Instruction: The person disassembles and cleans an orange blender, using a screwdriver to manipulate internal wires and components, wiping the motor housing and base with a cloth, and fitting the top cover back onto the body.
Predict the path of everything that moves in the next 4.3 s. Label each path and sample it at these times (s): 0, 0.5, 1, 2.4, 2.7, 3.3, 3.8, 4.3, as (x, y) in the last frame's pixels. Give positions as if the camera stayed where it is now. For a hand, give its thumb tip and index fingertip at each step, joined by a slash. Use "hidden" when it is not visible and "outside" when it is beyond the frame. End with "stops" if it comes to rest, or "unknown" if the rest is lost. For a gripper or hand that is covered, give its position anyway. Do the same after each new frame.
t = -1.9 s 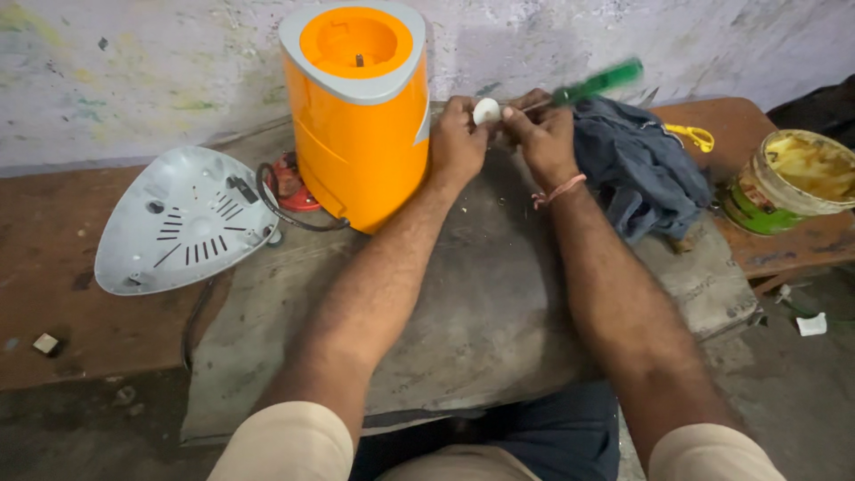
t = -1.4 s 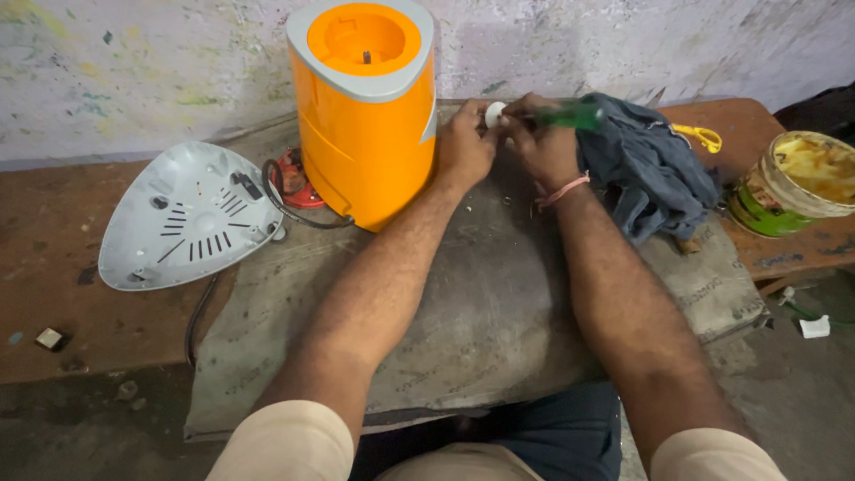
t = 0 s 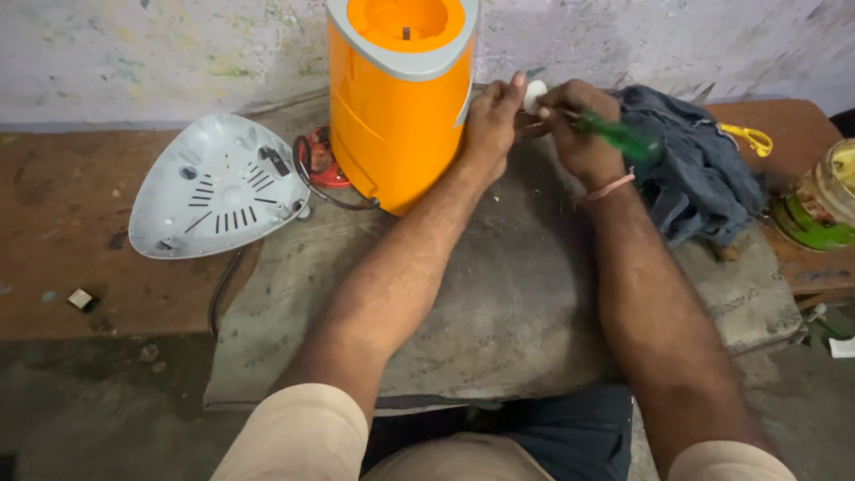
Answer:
small white plastic coupler: (534, 96) (540, 92) (538, 89) (547, 84) (545, 90) hidden hidden hidden
green-handled screwdriver: (604, 130) (631, 109) (593, 138) (553, 140) (553, 140) hidden hidden hidden
dark blue-grey cloth: (688, 167) (688, 167) (688, 167) (688, 167) (691, 154) (595, 127) (602, 124) (598, 130)
left hand: (522, 81)/(529, 94) (532, 102)/(537, 81) (525, 94)/(529, 93) (525, 81)/(544, 67) (528, 84)/(546, 60) (531, 92)/(542, 79) (539, 98)/(547, 88) (544, 105)/(555, 92)
right hand: (547, 108)/(548, 105) (552, 106)/(554, 101) (539, 107)/(545, 104) (580, 114)/(605, 113) (656, 108)/(678, 96) (526, 117)/(559, 85) (560, 92)/(578, 65) (550, 107)/(569, 77)

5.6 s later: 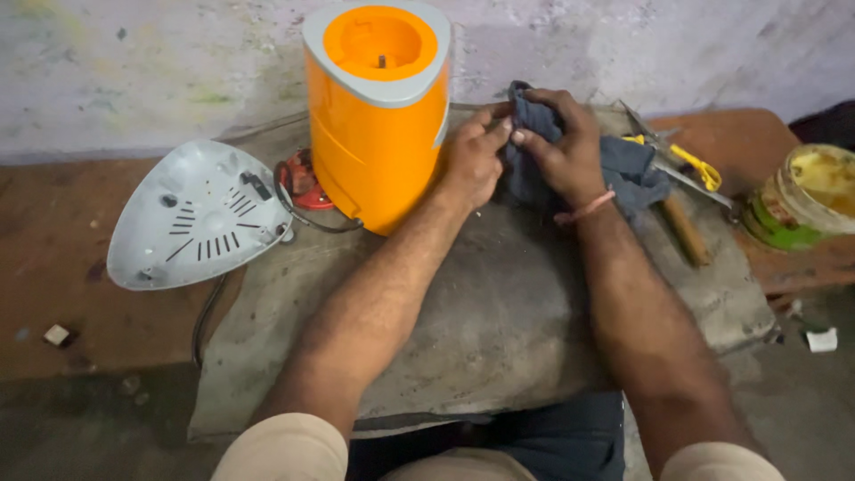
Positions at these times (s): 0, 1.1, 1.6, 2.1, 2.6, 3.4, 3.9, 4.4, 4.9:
dark blue-grey cloth: (568, 154) (563, 139) (566, 154) (557, 159) (561, 156) (570, 151) (561, 157) (568, 148) (596, 169)
left hand: (506, 123)/(515, 106) (511, 130)/(516, 81) (513, 146)/(521, 108) (509, 143)/(520, 110) (507, 136)/(511, 94) (502, 126)/(502, 98) (511, 129)/(509, 119) (500, 120)/(501, 113) (507, 124)/(514, 113)
right hand: (517, 136)/(532, 100) (599, 88)/(568, 73) (535, 102)/(539, 110) (536, 138)/(530, 104) (533, 119)/(539, 98) (590, 89)/(579, 92) (526, 112)/(529, 104) (565, 108)/(570, 96) (523, 118)/(540, 114)

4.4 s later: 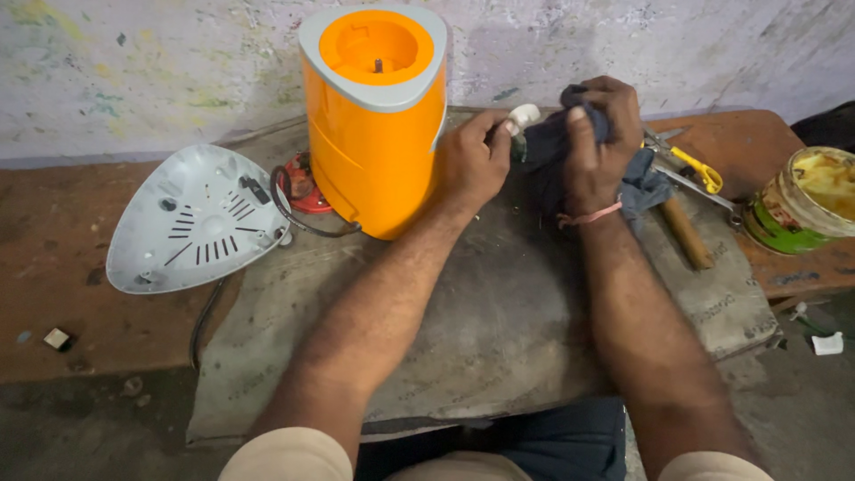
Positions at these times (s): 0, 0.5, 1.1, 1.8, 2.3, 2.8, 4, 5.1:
small white plastic coupler: (524, 116) (522, 123) (515, 124) (505, 119) (510, 119) (501, 121) (495, 133) (367, 19)
dark blue-grey cloth: (574, 154) (602, 175) (576, 169) (615, 184) (608, 179) (571, 163) (565, 185) (574, 177)
left hand: (507, 125)/(508, 118) (514, 129)/(520, 118) (505, 125)/(511, 101) (498, 118)/(506, 105) (500, 117)/(499, 105) (492, 104)/(503, 115) (487, 109)/(500, 109) (359, 20)/outside
right hand: (573, 113)/(577, 101) (530, 123)/(547, 119) (576, 97)/(578, 111) (517, 132)/(544, 129) (505, 141)/(519, 112) (571, 106)/(587, 99) (542, 125)/(566, 123) (556, 123)/(574, 118)

